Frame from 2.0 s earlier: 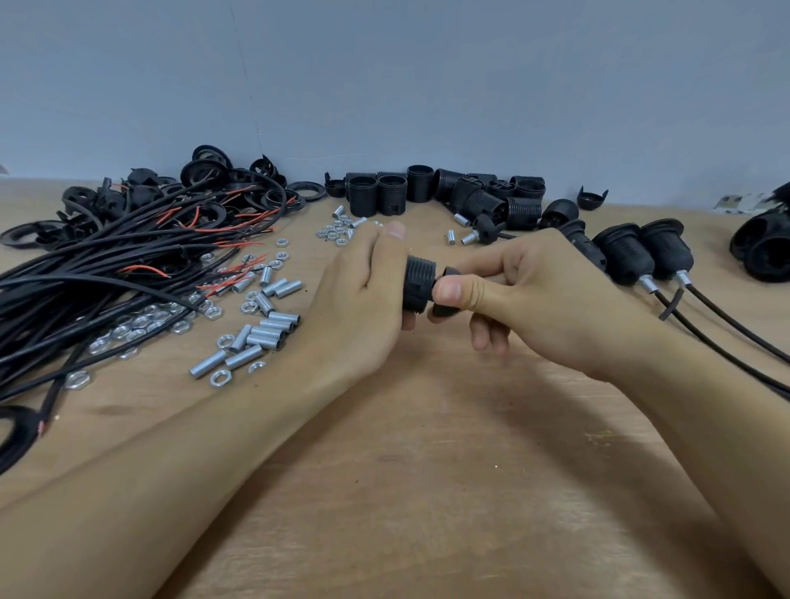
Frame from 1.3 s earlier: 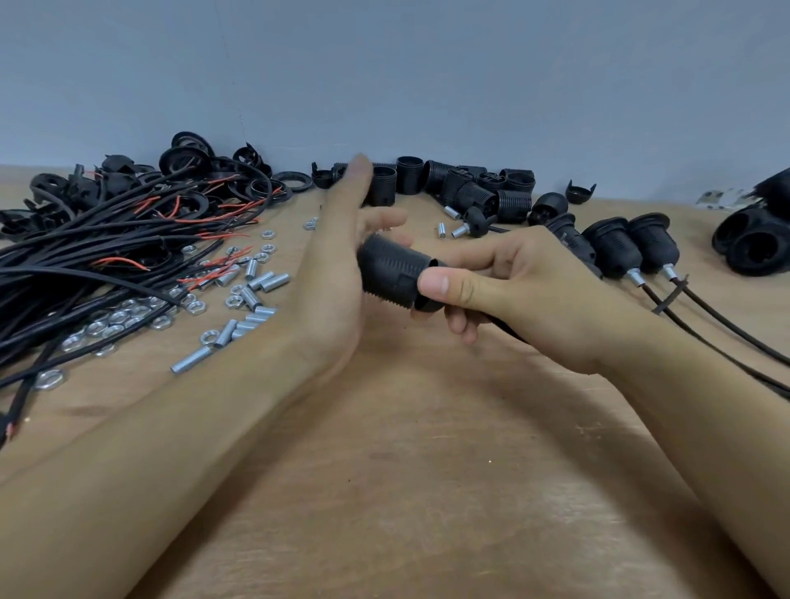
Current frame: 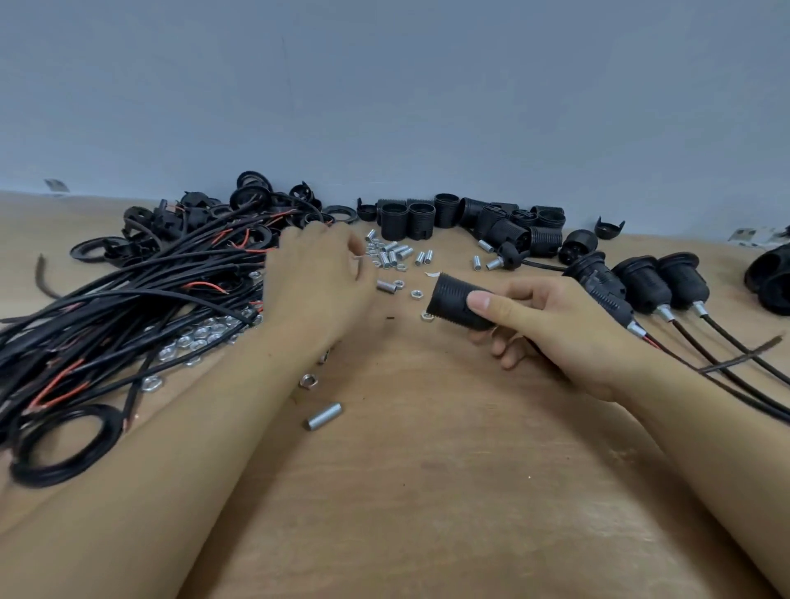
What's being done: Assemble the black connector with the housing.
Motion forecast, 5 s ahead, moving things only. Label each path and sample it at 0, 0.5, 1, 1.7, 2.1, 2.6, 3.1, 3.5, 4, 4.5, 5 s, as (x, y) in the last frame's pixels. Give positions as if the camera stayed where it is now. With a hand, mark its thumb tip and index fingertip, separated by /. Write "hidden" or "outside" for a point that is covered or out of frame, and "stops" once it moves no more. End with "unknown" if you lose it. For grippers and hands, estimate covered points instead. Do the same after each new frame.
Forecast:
black threaded socket housing: (454, 300) (450, 310) (449, 316) (464, 277) (473, 275) (474, 287) (452, 291) (450, 284) (470, 286) (475, 284) (476, 269)
black connector cap with attached cable: (484, 311) (481, 319) (479, 324) (493, 294) (508, 285) (512, 291) (493, 284) (491, 276) (504, 296) (507, 290) (511, 280)
black plastic collar ring: hidden hidden hidden (427, 253) (444, 269) (443, 286) (425, 291) (420, 286) (441, 280) (441, 277) (450, 259)
left hand: (361, 253)/(357, 248) (266, 240)/(257, 226) (299, 247)/(281, 266) (404, 230)/(411, 234) (440, 255)/(448, 241) (438, 268)/(448, 254) (428, 255)/(446, 281) (426, 250)/(446, 274) (423, 253)/(436, 232) (446, 270)/(446, 247) (387, 189)/(426, 213)
right hand: (471, 298)/(464, 315) (469, 303)/(457, 315) (469, 311)/(456, 316) (484, 280)/(475, 289) (481, 304)/(499, 274) (487, 314)/(497, 274) (495, 298)/(485, 285) (500, 288)/(479, 272) (470, 309)/(489, 283) (476, 304)/(488, 280) (482, 286)/(492, 274)

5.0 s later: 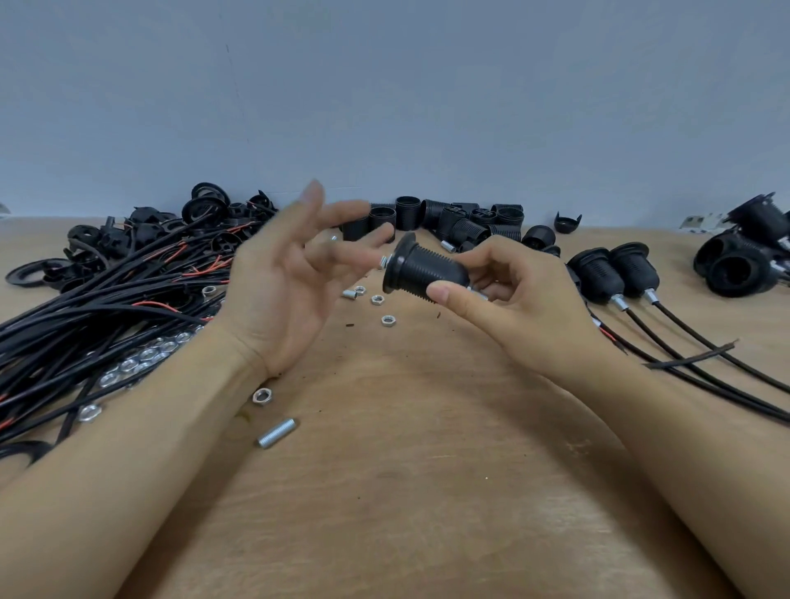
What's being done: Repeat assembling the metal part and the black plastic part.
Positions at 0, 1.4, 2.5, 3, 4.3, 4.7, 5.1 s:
black threaded socket housing: (420, 270) (595, 262) stops
black connector cap with attached cable: (454, 280) (607, 283) stops
black plastic collar ring: (399, 262) (587, 244) stops
short threaded metal tube: (349, 294) (349, 294) (360, 306) (419, 298) (409, 290) (412, 289) (412, 284)
silver hex nut: (389, 320) (389, 320) hidden (429, 294) (422, 287) (426, 288) (425, 282)
left hand: (326, 194)/(371, 217) (340, 306)/(354, 291) (354, 302)/(364, 292) (404, 302)/(432, 284) (404, 281)/(425, 286) (407, 275)/(422, 289) (405, 273)/(423, 281)
right hand: (431, 287)/(443, 275) (394, 328)/(377, 309) (429, 331)/(435, 332) (435, 293)/(423, 293) (423, 299)/(422, 279) stops

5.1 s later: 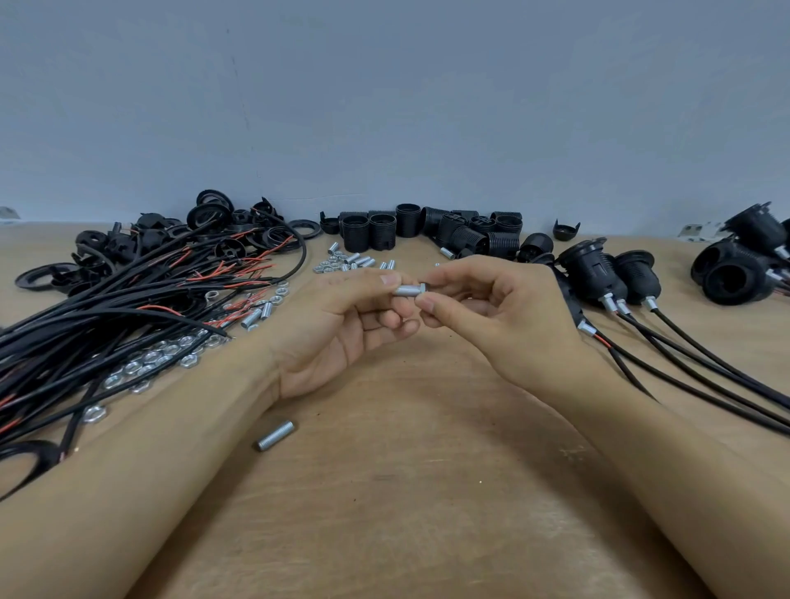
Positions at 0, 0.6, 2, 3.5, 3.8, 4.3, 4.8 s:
silver hex nut: (422, 289) (422, 288) (428, 279) (426, 289) (417, 287) (411, 286) (406, 282)
left hand: (403, 280)/(421, 287) (402, 283)/(416, 292) (400, 282)/(416, 285) (404, 287)/(414, 288) (397, 283)/(406, 283) stops
right hand: (421, 304)/(420, 280) (428, 294)/(423, 283) (427, 288)/(429, 274) (458, 242)/(437, 312) (436, 254)/(430, 298) (463, 247)/(418, 319) (461, 253)/(425, 327)

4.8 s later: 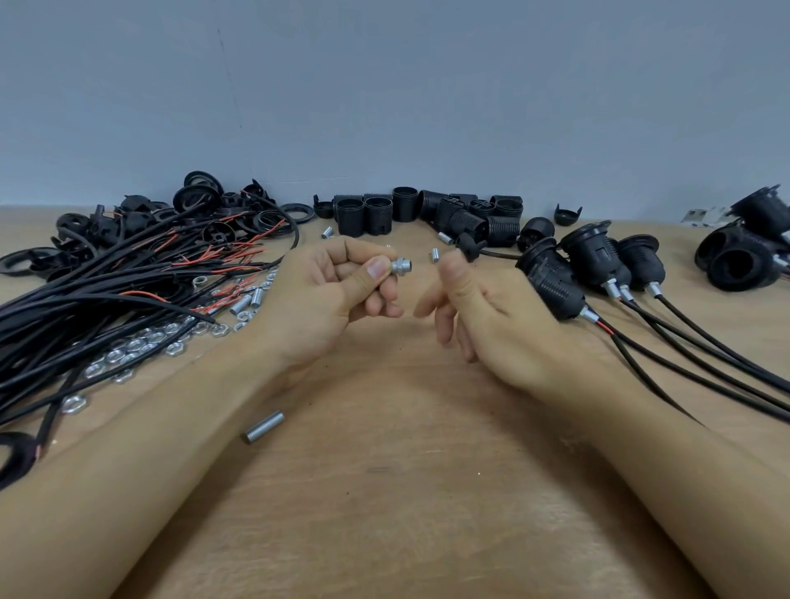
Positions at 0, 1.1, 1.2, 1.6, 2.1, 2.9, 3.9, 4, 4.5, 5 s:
short threaded metal tube: (400, 266) (416, 290) (418, 292) (416, 297) (418, 317) (442, 305) (434, 287) (439, 275) (427, 271) (427, 279)
silver hex nut: (402, 266) (416, 290) (420, 292) (420, 304) (416, 317) (440, 305) (433, 287) (439, 275) (426, 271) (422, 279)
left hand: (390, 263)/(399, 263) (401, 285)/(401, 284) (402, 286)/(402, 284) (413, 296)/(411, 300) (400, 296)/(400, 300) (302, 275)/(301, 277) (207, 217)/(216, 205) (226, 177)/(231, 168) (405, 275)/(412, 254) (391, 264)/(419, 265)
right hand: (460, 233)/(422, 313) (453, 235)/(421, 275) (446, 239)/(418, 300) (415, 279)/(406, 295) (416, 321)/(393, 307) (444, 299)/(444, 292) (440, 285)/(438, 284) (448, 272)/(443, 272) (433, 278)/(432, 266) (432, 286)/(426, 269)

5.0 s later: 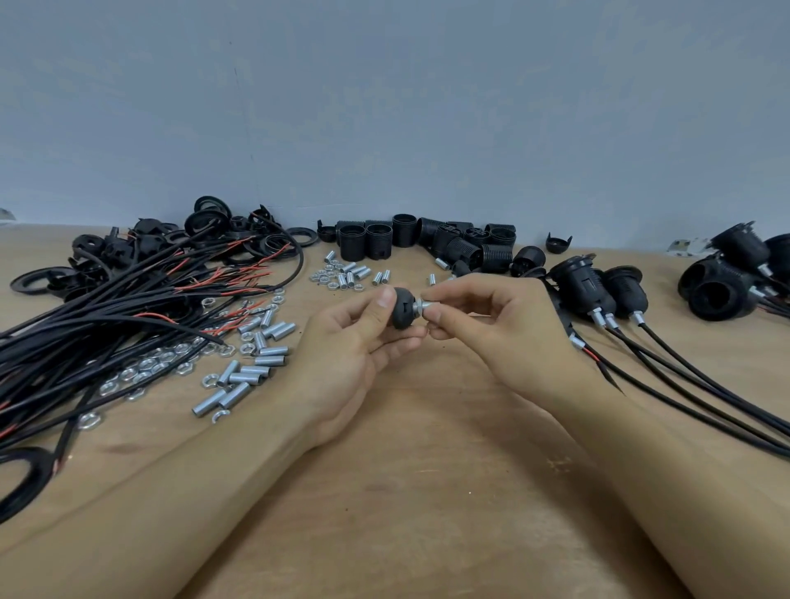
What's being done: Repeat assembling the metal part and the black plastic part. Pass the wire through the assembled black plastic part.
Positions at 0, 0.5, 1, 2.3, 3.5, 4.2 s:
short threaded metal tube: (423, 308) (432, 302) (438, 309) (438, 308) (445, 308) (445, 307)
silver hex nut: (418, 308) (424, 303) (431, 309) (434, 308) (441, 307) (441, 307)
black pronged plastic cap: (402, 309) (407, 306) (415, 311) (417, 307) (426, 306) (426, 306)
left hand: (390, 294)/(416, 293) (402, 302)/(413, 283) (404, 303)/(419, 287) (417, 316)/(424, 281) (190, 271)/(201, 266) (230, 286)/(240, 271)
right hand: (428, 314)/(422, 298) (436, 278)/(435, 316) (440, 274)/(444, 342) (432, 286)/(435, 327) (442, 289)/(444, 329) (443, 289)/(445, 328)

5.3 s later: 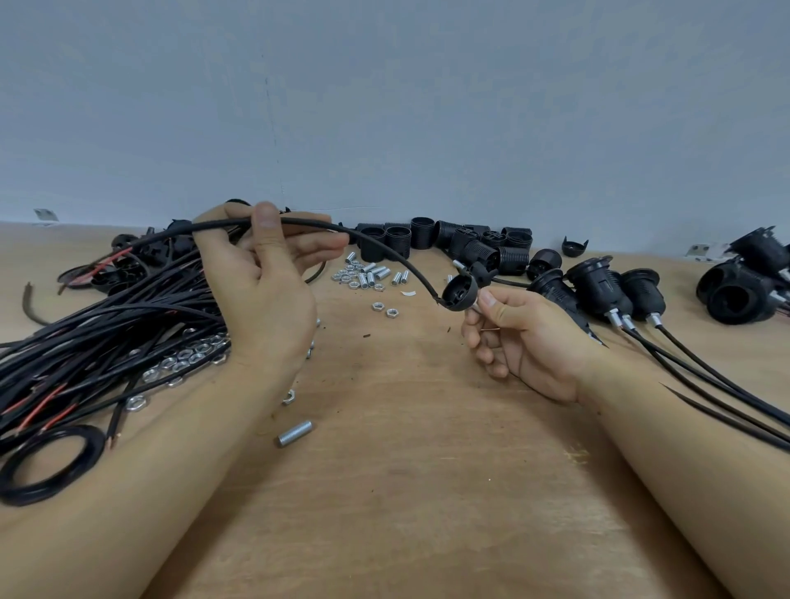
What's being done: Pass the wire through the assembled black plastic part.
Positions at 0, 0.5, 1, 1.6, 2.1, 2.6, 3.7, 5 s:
short threaded metal tube: (476, 303) (473, 304) (472, 305) (465, 311) hidden hidden hidden (432, 329)
black pronged plastic cap: (460, 293) (457, 296) (456, 297) (465, 290) (457, 317) (447, 323) (443, 317) (421, 319)
black cable with red wire ends: (284, 221) (281, 222) (292, 229) (297, 234) (282, 223) (277, 220) (267, 224) (441, 339)
left hand: (255, 202)/(258, 211) (255, 204)/(256, 214) (274, 211)/(276, 220) (286, 213)/(277, 221) (288, 203)/(272, 200) (291, 198)/(273, 196) (295, 209)/(281, 204) (396, 268)/(409, 293)
right hand: (471, 295)/(470, 323) (472, 296)/(472, 325) (473, 295)/(471, 323) (457, 322)/(448, 321) (443, 355)/(441, 338) (442, 360)/(454, 347) (441, 354)/(465, 344) (435, 334)/(431, 354)

